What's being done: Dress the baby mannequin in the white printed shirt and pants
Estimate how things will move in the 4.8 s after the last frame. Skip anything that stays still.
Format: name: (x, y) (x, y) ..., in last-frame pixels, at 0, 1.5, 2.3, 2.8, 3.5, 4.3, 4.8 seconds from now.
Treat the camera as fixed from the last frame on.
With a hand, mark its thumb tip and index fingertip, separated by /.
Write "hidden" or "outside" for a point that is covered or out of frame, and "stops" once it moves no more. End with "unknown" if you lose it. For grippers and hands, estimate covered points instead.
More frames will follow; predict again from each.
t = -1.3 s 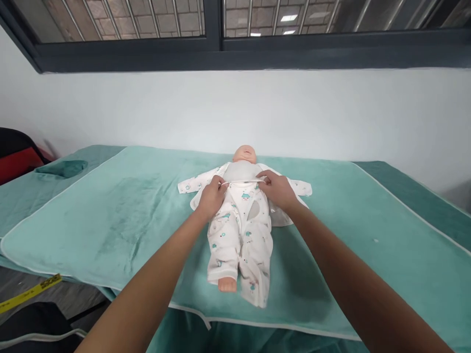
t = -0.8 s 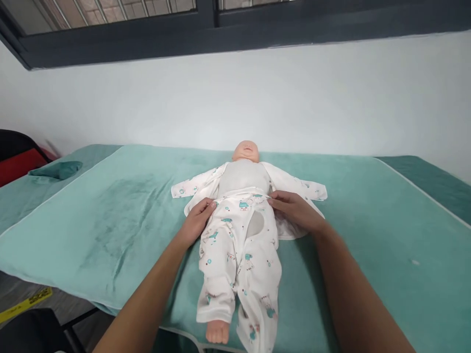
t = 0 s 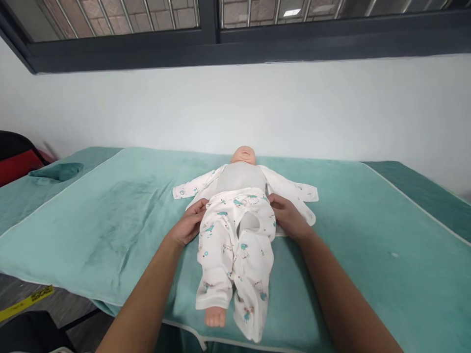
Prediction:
white printed baby pants: (235, 245) (234, 245) (235, 237) (239, 240) (243, 240) stops
left hand: (214, 216)/(209, 212) (218, 203)/(213, 196) (222, 180)/(221, 183) (222, 189)/(223, 183) (223, 206)/(224, 197) (226, 203)/(229, 194) (226, 197)/(228, 193)
right hand: (262, 211)/(267, 210) (268, 193)/(262, 186) (250, 169)/(251, 173) (260, 179)/(262, 182) (264, 192)/(267, 198) (261, 203)/(256, 192) (261, 198)/(260, 192)

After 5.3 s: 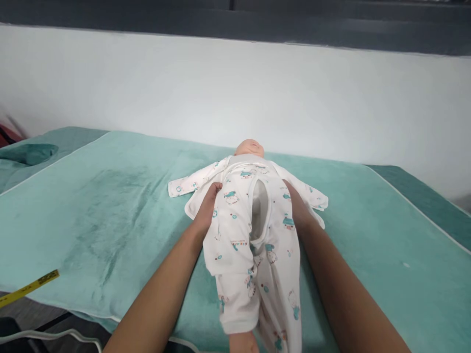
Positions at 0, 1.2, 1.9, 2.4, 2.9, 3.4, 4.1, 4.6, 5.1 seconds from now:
white printed baby pants: (252, 250) (248, 241) (246, 235) (246, 234) (246, 234) (248, 234) (251, 235) stops
left hand: (233, 200)/(228, 193) (227, 178)/(230, 172) (229, 166)/(229, 169) (226, 163)/(227, 164) (223, 179)/(228, 169) (229, 195)/(232, 187) (231, 185)/(229, 188) unknown

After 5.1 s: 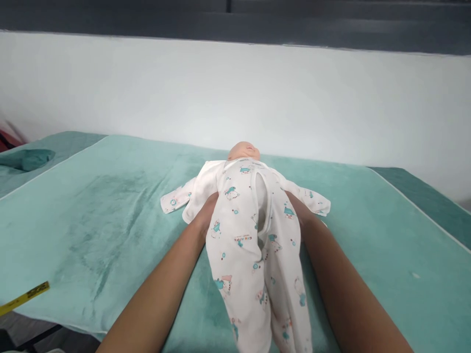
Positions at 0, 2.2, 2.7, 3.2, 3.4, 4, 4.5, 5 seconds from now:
white printed baby pants: (253, 247) hidden (245, 245) (243, 240) (243, 241) (247, 242) (241, 238) (245, 245)
baby mannequin: (244, 151) hidden (248, 151) (247, 152) (248, 153) (249, 158) stops

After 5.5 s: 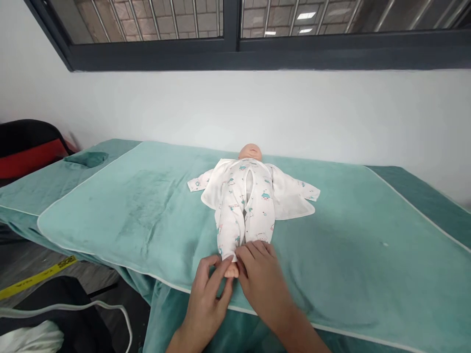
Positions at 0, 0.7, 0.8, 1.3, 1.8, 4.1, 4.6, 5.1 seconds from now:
white printed baby pants: (246, 210) (251, 223) (253, 222) (269, 221) (261, 224) (257, 213) (250, 215) (250, 219)
left hand: (226, 277)/(232, 259) (217, 288)/(223, 283) (226, 287)/(232, 275) (255, 279)/(262, 272) (243, 295)/(253, 295) (236, 215)/(239, 202) (237, 215)/(242, 205) (234, 218)/(236, 215)
right hand: (240, 260)/(238, 268) (274, 279)/(267, 265) (271, 275)/(269, 261) (272, 284)/(265, 285) (272, 298)/(265, 300) unknown

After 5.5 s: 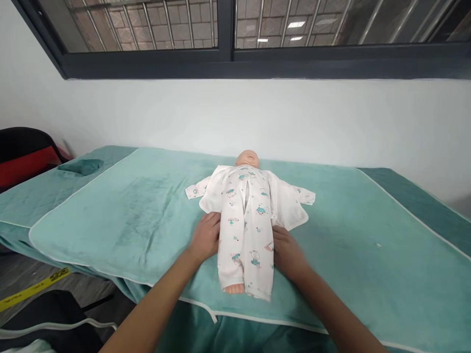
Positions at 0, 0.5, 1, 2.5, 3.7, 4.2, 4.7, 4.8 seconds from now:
white printed baby pants: (246, 230) (245, 255) stops
white printed baby shirt: (281, 196) (281, 200) (280, 199) (243, 195) (241, 196) (246, 196) (241, 191) (242, 191)
left hand: (227, 232)/(228, 232) (205, 209)/(205, 206) (200, 205)/(198, 206) (222, 230)/(230, 215) (219, 228)/(222, 228) (211, 219)/(214, 222) (190, 195)/(190, 187) (185, 194)/(189, 187)
right hand: (266, 244)/(262, 252) (302, 221)/(301, 213) (295, 201)/(294, 204) (232, 174)/(236, 172) unknown

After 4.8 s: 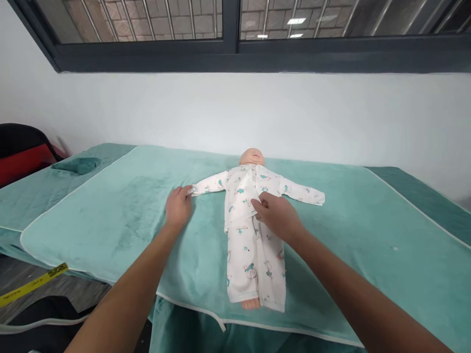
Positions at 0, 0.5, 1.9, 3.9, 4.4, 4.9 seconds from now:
right hand: (255, 203)/(266, 213) (282, 194)/(286, 201) (280, 232)/(278, 221) unknown

